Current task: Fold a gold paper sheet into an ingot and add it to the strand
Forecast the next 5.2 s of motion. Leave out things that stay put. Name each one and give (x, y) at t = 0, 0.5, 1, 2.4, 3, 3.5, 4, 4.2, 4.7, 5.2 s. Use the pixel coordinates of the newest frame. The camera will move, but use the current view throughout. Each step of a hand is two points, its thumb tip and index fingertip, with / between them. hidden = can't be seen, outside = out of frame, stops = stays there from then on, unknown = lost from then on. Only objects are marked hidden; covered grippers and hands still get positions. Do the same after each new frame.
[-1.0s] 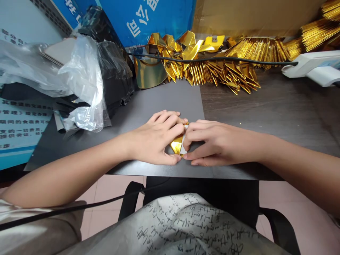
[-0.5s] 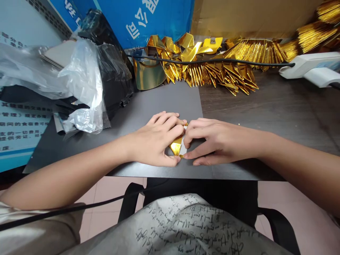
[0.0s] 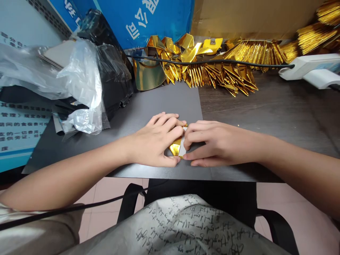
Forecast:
gold foil paper ingot: (178, 146) (180, 146) (181, 144) (186, 164) (184, 163) (185, 161) stops
left hand: (179, 158)/(179, 139) (171, 158)/(186, 143) (172, 154)/(167, 152) (168, 175)/(169, 176) (167, 171)/(164, 172) (174, 167)/(166, 170) (175, 162)/(163, 168) (174, 162)/(160, 169) stops
right hand: (192, 163)/(189, 161) (199, 137)/(196, 139) (203, 153)/(198, 148) (207, 171)/(206, 173) (205, 165)/(207, 170) (203, 162)/(205, 167) (204, 161)/(206, 166) (204, 161)/(206, 166) (209, 160)/(214, 167) (197, 179)/(192, 162)

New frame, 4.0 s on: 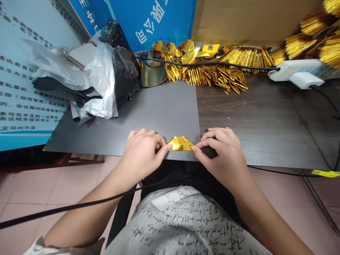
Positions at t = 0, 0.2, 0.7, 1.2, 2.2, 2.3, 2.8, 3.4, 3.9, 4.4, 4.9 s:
gold foil paper ingot: (181, 144) (181, 144) (181, 144) (179, 143) (181, 144) (182, 144) (182, 145) (180, 144) (189, 141) (203, 62) (206, 63)
left hand: (171, 145)/(161, 151) (171, 146)/(158, 151) (169, 146)/(158, 152) (170, 146)/(158, 152) (170, 159)/(175, 147) (170, 159)/(175, 148) (170, 159)/(176, 149) (171, 159)/(175, 149) (170, 142)/(176, 141) (197, 65)/(199, 66) (202, 70)/(205, 70)
right hand: (196, 144)/(197, 149) (196, 145)/(198, 149) (200, 144)/(205, 150) (189, 159)/(186, 144) (196, 156)/(196, 148) (197, 153)/(199, 151) (199, 150)/(201, 153) (188, 159)/(187, 147) (205, 143)/(201, 144) (210, 63)/(203, 66) (210, 69)/(205, 62)

